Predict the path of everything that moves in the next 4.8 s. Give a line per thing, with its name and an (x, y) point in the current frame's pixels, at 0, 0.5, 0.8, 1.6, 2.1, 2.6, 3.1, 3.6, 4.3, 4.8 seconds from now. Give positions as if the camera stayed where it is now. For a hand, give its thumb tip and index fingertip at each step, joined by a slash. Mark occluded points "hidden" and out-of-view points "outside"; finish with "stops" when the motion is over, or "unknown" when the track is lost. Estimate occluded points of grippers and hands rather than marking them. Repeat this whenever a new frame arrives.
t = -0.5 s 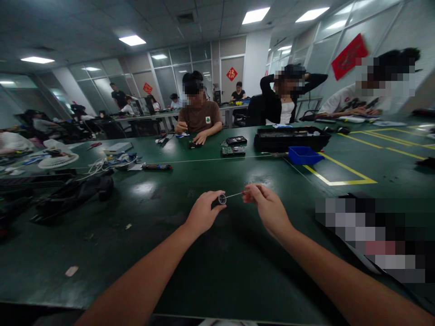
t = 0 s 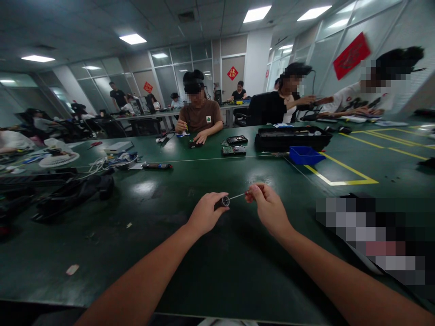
right hand: (252, 184)/(249, 189) (244, 194)/(242, 195) (246, 191)/(241, 192) (256, 182)/(253, 188) (252, 184)/(248, 189) (244, 189)/(251, 201) (250, 188)/(244, 193) (248, 188)/(246, 188) (250, 185)/(247, 189) (243, 192)/(251, 203)

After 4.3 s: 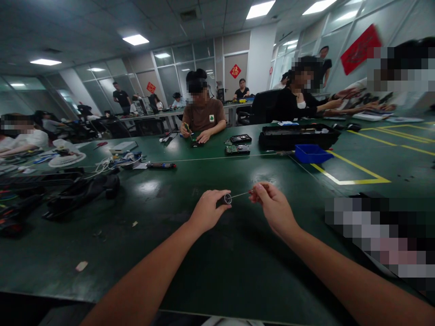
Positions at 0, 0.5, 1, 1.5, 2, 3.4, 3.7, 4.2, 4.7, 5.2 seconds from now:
right hand: (256, 184)/(253, 189) (248, 192)/(257, 202) (251, 194)/(247, 196) (253, 190)/(247, 192) (260, 181)/(258, 187) (250, 190)/(247, 194) (252, 190)/(249, 194) (250, 191)/(248, 195) (253, 189)/(250, 187) (254, 189)/(250, 187)

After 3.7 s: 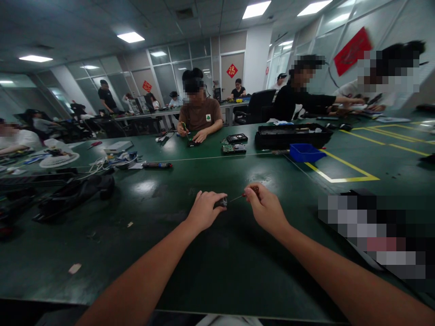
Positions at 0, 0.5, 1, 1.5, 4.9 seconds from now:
small black cylindrical part with silver rim: (222, 202) (223, 204) (218, 194) (224, 199) (37, 229)
left hand: (225, 207)/(227, 195) (225, 209)/(228, 198) (222, 200)/(223, 189) (229, 200)/(230, 198) (41, 224)/(40, 222)

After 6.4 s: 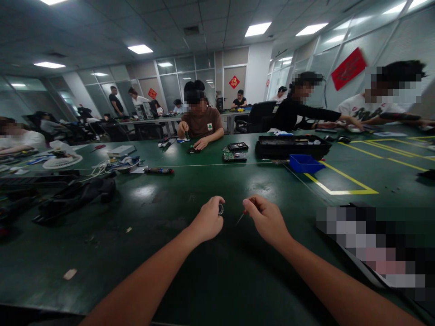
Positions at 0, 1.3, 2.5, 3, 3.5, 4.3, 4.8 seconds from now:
small red-handled screwdriver: (243, 214) (242, 203) (241, 203) (241, 205) (241, 200) (245, 201) (243, 203)
right hand: (245, 200)/(244, 209) (246, 196)/(249, 208) (245, 198)/(251, 210) (248, 198)/(241, 199) (247, 195)/(245, 196) (250, 193)/(247, 196) (247, 196)/(244, 201)

